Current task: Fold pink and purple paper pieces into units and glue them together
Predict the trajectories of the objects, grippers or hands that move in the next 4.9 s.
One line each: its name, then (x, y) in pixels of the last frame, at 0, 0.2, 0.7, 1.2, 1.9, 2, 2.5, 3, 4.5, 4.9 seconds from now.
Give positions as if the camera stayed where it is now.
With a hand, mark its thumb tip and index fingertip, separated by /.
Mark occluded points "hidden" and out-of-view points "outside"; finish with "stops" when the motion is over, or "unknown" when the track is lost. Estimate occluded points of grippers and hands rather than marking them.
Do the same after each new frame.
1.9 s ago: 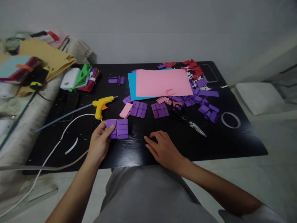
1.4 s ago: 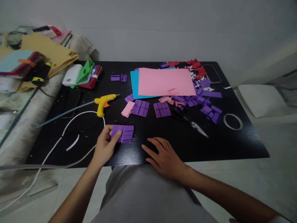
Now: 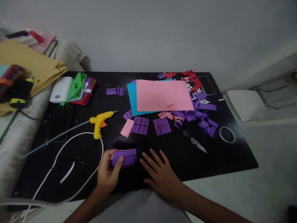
purple paper grid panel: (124, 158) (123, 155) (137, 152) (147, 160) (142, 174) (141, 173) (141, 166) (142, 167) (139, 162) (132, 151)
left hand: (122, 155)/(118, 153) (121, 153)/(117, 151) (135, 151)/(128, 150) (149, 160)/(147, 156) (145, 174)/(145, 172) (144, 173)/(143, 171) (144, 166)/(143, 162) (145, 168)/(143, 165) (141, 161)/(135, 148) (136, 149)/(126, 137)
right hand: (144, 180)/(140, 161) (144, 183)/(137, 164) (144, 157)/(144, 143) (151, 161)/(149, 156) (160, 161)/(162, 163) (173, 148)/(174, 152) (175, 143)/(167, 144) (167, 150)/(164, 151) (177, 153)/(178, 169) (171, 157)/(170, 162)

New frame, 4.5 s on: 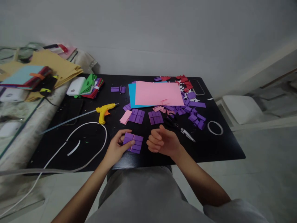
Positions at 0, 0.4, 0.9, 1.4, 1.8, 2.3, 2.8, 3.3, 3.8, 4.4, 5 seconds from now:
purple paper grid panel: (133, 142) (128, 133) (128, 136) (129, 136) (133, 138) (135, 140) (135, 143) (139, 139) (140, 138) (133, 137) (128, 121)
left hand: (134, 141)/(131, 133) (130, 130)/(124, 123) (131, 133)/(124, 126) (131, 133)/(124, 127) (135, 137)/(131, 132) (134, 137)/(133, 139) (135, 139)/(134, 139) (134, 141)/(133, 141) (137, 140)/(134, 142) (133, 138)/(129, 134) (126, 123)/(122, 120)
right hand: (159, 125)/(161, 140) (155, 130)/(156, 136) (154, 136)/(151, 136) (147, 134)/(145, 135) (137, 139)/(138, 137) (137, 140)/(138, 138) (137, 141)/(138, 141) (140, 136)/(142, 136) (138, 143)/(142, 135) (150, 130)/(148, 121) (138, 128)/(136, 119)

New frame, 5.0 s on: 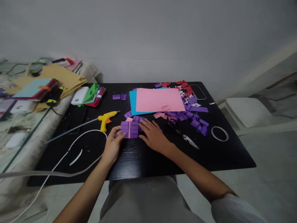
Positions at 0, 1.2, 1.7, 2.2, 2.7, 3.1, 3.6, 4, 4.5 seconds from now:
purple paper grid panel: (129, 129) (141, 137) (142, 138) (138, 137) (144, 138) (144, 138) (141, 138) stops
purple paper grid panel: hidden (155, 140) (162, 141) (145, 140) (132, 136) (142, 137) stops
purple paper grid panel: (136, 120) (142, 138) (142, 138) (143, 139) (144, 139) (144, 139) (141, 138) stops
left hand: (128, 131)/(124, 128) (139, 140)/(131, 133) (139, 138)/(140, 138) (141, 133)/(139, 139) (128, 128)/(125, 137) (139, 130)/(135, 134) (140, 137)/(135, 135) (140, 135)/(135, 131) (139, 141)/(136, 137)
right hand: (140, 135)/(137, 126) (156, 142)/(155, 135) (157, 143)/(158, 132) (142, 134)/(144, 129) (175, 114)/(175, 113) (160, 128)/(160, 126) (146, 140)/(146, 136) (146, 141)/(146, 136) (144, 143)/(143, 136)

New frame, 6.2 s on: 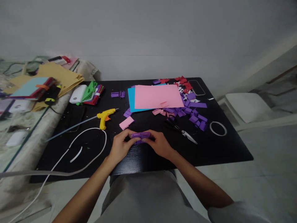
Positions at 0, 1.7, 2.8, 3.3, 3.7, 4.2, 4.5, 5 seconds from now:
purple paper grid panel: (140, 136) (145, 123) stops
purple paper grid panel: (140, 137) (145, 123) stops
purple paper grid panel: (140, 136) (149, 125) stops
large pink paper sheet: (158, 97) (158, 97) (158, 97) (158, 97) (157, 96) (157, 96) (157, 94) (162, 76)
left hand: (139, 137)/(137, 136) (121, 161)/(111, 173) unknown
right hand: (142, 140)/(140, 136) (162, 108)/(159, 103) (162, 109)/(159, 105) (162, 109)/(159, 105) (162, 109)/(159, 105) (162, 106)/(160, 106) (163, 101)/(161, 103) (178, 82)/(179, 79)

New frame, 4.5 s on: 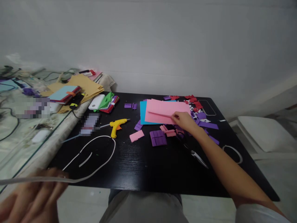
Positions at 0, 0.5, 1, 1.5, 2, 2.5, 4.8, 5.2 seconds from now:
large pink paper sheet: (168, 110) (176, 95) (182, 104) (171, 135) (154, 152) (155, 160) (159, 164) (163, 147)
right hand: (173, 117)/(171, 118) (191, 103)/(192, 100) (193, 113)/(194, 110) (181, 137)/(180, 132) (170, 151)/(171, 147) (172, 149)/(171, 145) (173, 148)/(172, 141) (170, 120)/(166, 117)

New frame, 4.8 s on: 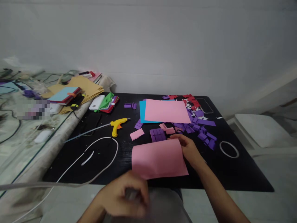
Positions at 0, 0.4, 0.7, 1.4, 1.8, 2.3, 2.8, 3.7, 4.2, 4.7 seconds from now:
large pink paper sheet: (159, 159) (162, 141) (149, 117) (145, 117) (146, 117) (146, 116) (148, 118) stops
right hand: (172, 144)/(171, 138) (168, 116)/(164, 114) (175, 101)/(176, 92) unknown

